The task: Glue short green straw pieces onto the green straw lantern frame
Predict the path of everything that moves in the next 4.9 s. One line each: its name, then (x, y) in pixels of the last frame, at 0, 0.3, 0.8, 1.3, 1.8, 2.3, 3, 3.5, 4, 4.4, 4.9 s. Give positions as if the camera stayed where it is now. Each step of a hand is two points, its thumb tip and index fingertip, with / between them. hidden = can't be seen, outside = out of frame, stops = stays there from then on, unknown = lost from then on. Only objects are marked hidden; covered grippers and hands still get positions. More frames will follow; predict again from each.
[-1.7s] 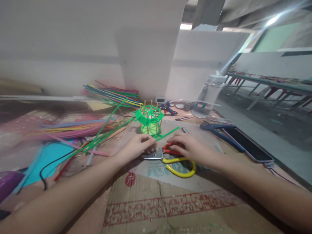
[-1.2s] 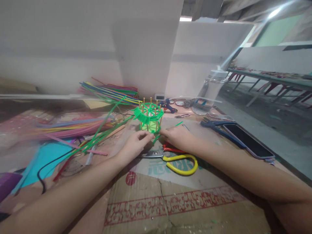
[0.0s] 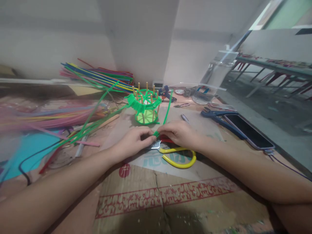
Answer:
long green straw: (167, 114) (170, 111) (178, 108) (180, 110) (179, 109) (180, 113) (179, 114) (182, 116) (179, 113) (179, 112) (172, 109)
short green straw piece: (156, 134) (154, 127) (156, 130) (158, 130) stops
left hand: (156, 138)/(152, 144) (154, 132)/(151, 138) (157, 133)/(154, 140) (154, 130)/(151, 130) (155, 135)/(156, 136) (156, 136)/(155, 136) (155, 135)/(155, 137) (154, 134)/(153, 138) stops
right hand: (161, 132)/(156, 135) (159, 127)/(160, 131) (155, 131)/(158, 131) (158, 125)/(160, 126) (157, 128)/(158, 130) (156, 129)/(158, 131) (155, 130)/(157, 132) (154, 132)/(157, 133) (155, 131)/(155, 132) (154, 131)/(157, 133) (156, 127)/(159, 133)

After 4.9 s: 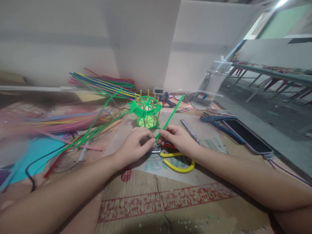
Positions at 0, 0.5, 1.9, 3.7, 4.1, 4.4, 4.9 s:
scissors with yellow and red handles: (167, 154) (167, 154) (166, 155) (170, 136) (171, 139) (171, 141) (171, 142)
long green straw: (172, 115) (179, 118) (174, 104) (148, 65) (169, 86) (172, 89) (174, 96)
short green straw piece: (157, 137) (157, 139) (155, 127) (127, 98) (140, 114) (143, 117) (143, 118)
left hand: (155, 139)/(153, 144) (155, 140)/(153, 145) (154, 130)/(151, 139) (128, 103)/(123, 111) (139, 119)/(134, 125) (141, 121)/(136, 128) (141, 123)/(138, 128)
right hand: (157, 132)/(160, 138) (155, 136)/(160, 138) (168, 158)/(161, 149) (168, 151)/(158, 135) (166, 155)/(157, 140) (166, 157)/(157, 141) (171, 159)/(157, 143)

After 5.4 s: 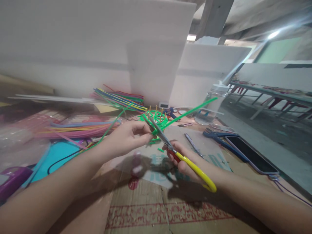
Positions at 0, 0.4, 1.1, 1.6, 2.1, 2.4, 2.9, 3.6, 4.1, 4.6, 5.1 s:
scissors with yellow and red handles: (177, 153) (177, 154) (179, 147) (169, 162) stops
long green straw: (186, 114) (181, 115) (173, 126) (173, 126) (195, 155) (181, 135) (180, 136) (181, 137) (182, 135) (179, 134) (180, 135)
short green straw piece: (155, 132) (154, 133) hidden hidden hidden hidden hidden (163, 152) (164, 148) (163, 149) (164, 152)
left hand: (152, 137)/(147, 141) (152, 138)/(147, 141) (151, 137)/(145, 141) (159, 143)/(156, 149) (162, 147)/(157, 153) (163, 150)/(159, 154) (162, 149)/(159, 154) (164, 149)/(161, 155) (164, 150)/(161, 155) (164, 152)/(162, 157) (164, 157)/(164, 156)

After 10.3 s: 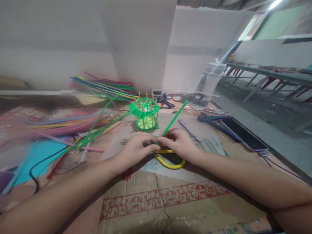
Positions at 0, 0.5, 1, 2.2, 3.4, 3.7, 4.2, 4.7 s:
scissors with yellow and red handles: (162, 152) (162, 150) (161, 150) (169, 139) (167, 144) (168, 136) (162, 149) (165, 150)
long green straw: (174, 120) (163, 109) (157, 96) (160, 100) (165, 105) (151, 94) (161, 102) (175, 125)
short green straw piece: hidden (153, 129) (147, 120) (141, 121) (143, 123) (135, 115) (148, 125) (153, 132)
left hand: (159, 146)/(160, 148) (154, 133)/(151, 141) (148, 124)/(147, 132) (138, 128)/(136, 134) (143, 130)/(142, 136) (131, 117)/(131, 124) (147, 126)/(147, 134) (158, 144)/(154, 152)
right hand: (156, 139)/(160, 143) (161, 153)/(156, 143) (167, 153)/(153, 144) (166, 154)/(158, 137) (167, 156)/(156, 142) (163, 150)/(157, 133) (160, 151)/(154, 140) (155, 140)/(158, 142)

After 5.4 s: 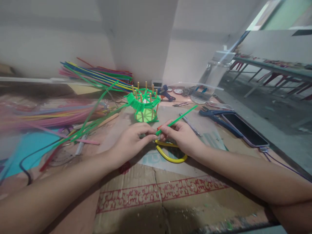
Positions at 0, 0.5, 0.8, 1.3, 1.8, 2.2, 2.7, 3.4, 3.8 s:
long green straw: (177, 120) (181, 119) (179, 120) (181, 120) (183, 119) (183, 120) (179, 120) (183, 119) (186, 120)
left hand: (157, 135)/(158, 138) (157, 136)/(159, 139) (156, 135)/(158, 139) (157, 137)/(157, 141) (157, 135)/(154, 144) (158, 138)/(156, 144) (158, 139)/(154, 145) (158, 139)/(155, 145) (159, 138)/(159, 139)
right hand: (159, 127)/(160, 132) (158, 128)/(161, 132) (157, 130)/(160, 133) (157, 132)/(160, 135) (155, 133)/(159, 135) (156, 134)/(159, 138) (154, 137)/(155, 138) (154, 138)/(158, 140) (159, 129)/(162, 134)

